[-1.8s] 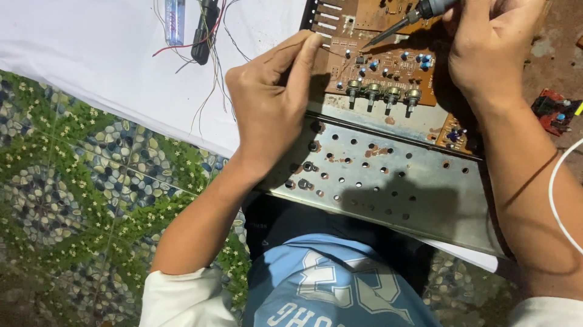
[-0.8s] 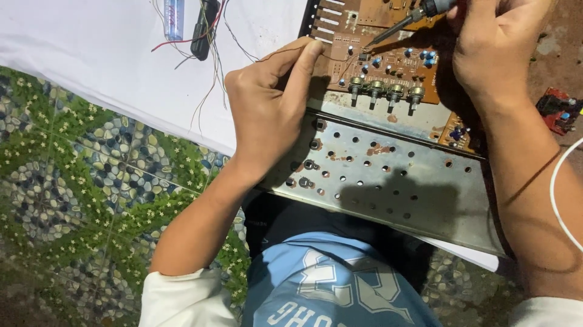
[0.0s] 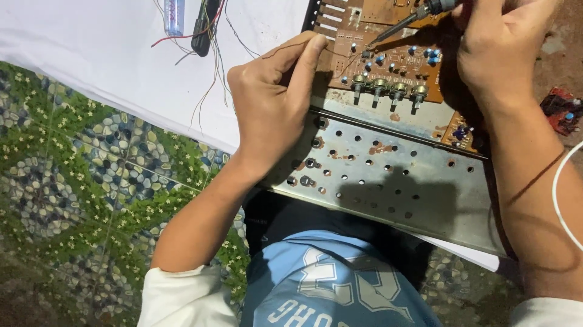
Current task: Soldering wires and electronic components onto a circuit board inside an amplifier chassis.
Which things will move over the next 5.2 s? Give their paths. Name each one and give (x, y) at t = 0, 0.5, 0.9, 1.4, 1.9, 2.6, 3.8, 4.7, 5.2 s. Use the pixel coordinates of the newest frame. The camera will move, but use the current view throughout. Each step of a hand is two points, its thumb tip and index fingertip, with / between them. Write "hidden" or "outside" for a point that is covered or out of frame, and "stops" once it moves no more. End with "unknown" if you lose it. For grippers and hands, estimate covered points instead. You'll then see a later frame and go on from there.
soldering iron with grey grip: (442, 4) (441, 3) (441, 3) (439, 3) (434, 4) hidden (440, 5) (444, 3) outside
thin solder wire: (320, 45) (325, 41) (330, 36) (333, 22) (337, 20) (343, 22) (344, 22) (338, 23) (334, 20)
left hand: (315, 45)/(319, 33) (324, 42)/(328, 31) (327, 36)/(330, 22) (330, 20)/(334, 3) (336, 16)/outside (336, 18)/outside (342, 15)/(342, 20) (337, 14)/(334, 23) (336, 18)/(337, 8)
right hand: outside outside/(469, 2) outside outside outside unknown

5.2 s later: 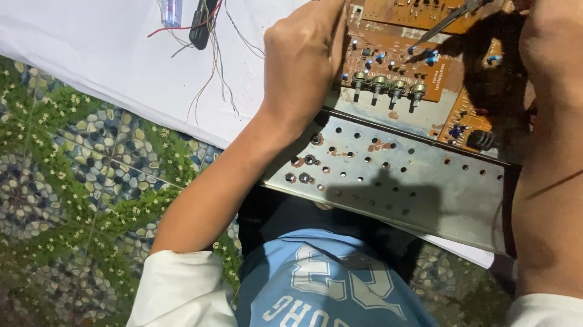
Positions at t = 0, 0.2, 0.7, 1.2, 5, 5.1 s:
soldering iron with grey grip: (480, 2) (489, 2) (491, 4) outside outside outside
thin solder wire: (347, 14) (347, 15) (356, 17) (357, 15) (321, 74) (315, 68)
left hand: (350, 11)/(351, 1) (348, 9)/outside (356, 17)/outside (354, 7)/outside (340, 73)/(348, 59) (328, 69)/(332, 52)

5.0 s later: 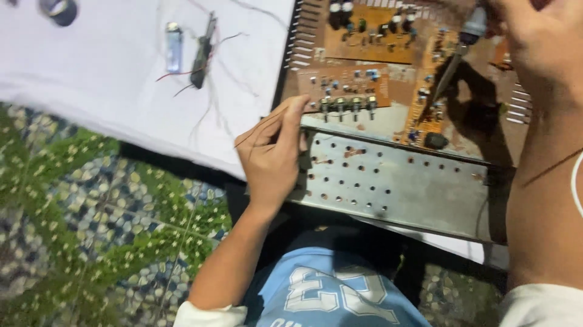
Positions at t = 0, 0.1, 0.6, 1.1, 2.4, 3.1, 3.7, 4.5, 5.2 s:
soldering iron with grey grip: (475, 25) (469, 24) (427, 23) (417, 36) (429, 32) (425, 30) (416, 33) stops
thin solder wire: (284, 111) (278, 106) (220, 108) (289, 87) (334, 62) (332, 61) (327, 60) (332, 59) (332, 61)
left hand: (299, 108)/(304, 97) (288, 107)/(290, 94) (222, 114)/(227, 101) (289, 88)/(291, 74) (338, 63)/(338, 54) (329, 59)/(330, 51) (322, 59)/(325, 49) (328, 56)/(332, 50) (327, 58)/(330, 48)
right hand: outside/(494, 3) outside outside/(442, 6) (428, 10)/(430, 9) outside/(447, 12) (442, 1)/(452, 38) (432, 7)/(440, 36) (433, 7)/(445, 45) (434, 8)/(442, 30)

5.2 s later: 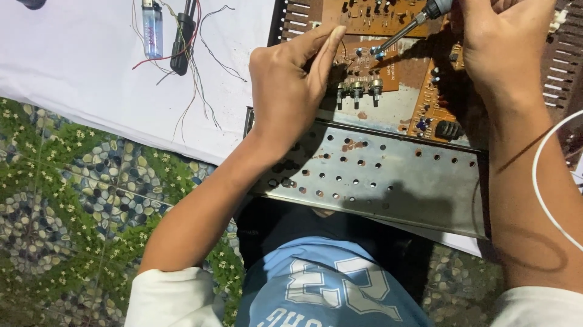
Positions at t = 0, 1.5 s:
soldering iron with grey grip: (438, 6) (415, 20)
right hand: outside outside/(445, 1)

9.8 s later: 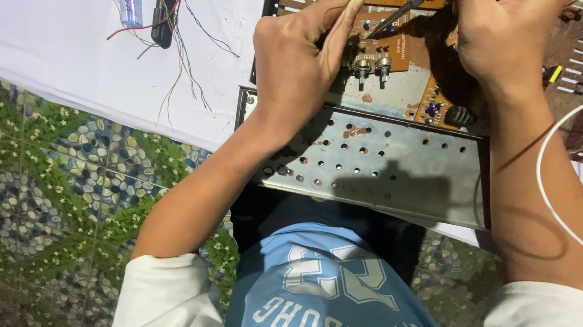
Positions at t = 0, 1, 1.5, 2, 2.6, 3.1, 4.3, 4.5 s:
soldering iron with grey grip: (413, 3) hidden hidden hidden outside outside outside outside
thin solder wire: (351, 11) (349, 10) (349, 9) (346, 2) outside outside outside outside
left hand: (353, 1)/outside (353, 2)/outside (354, 1)/outside outside outside outside stops

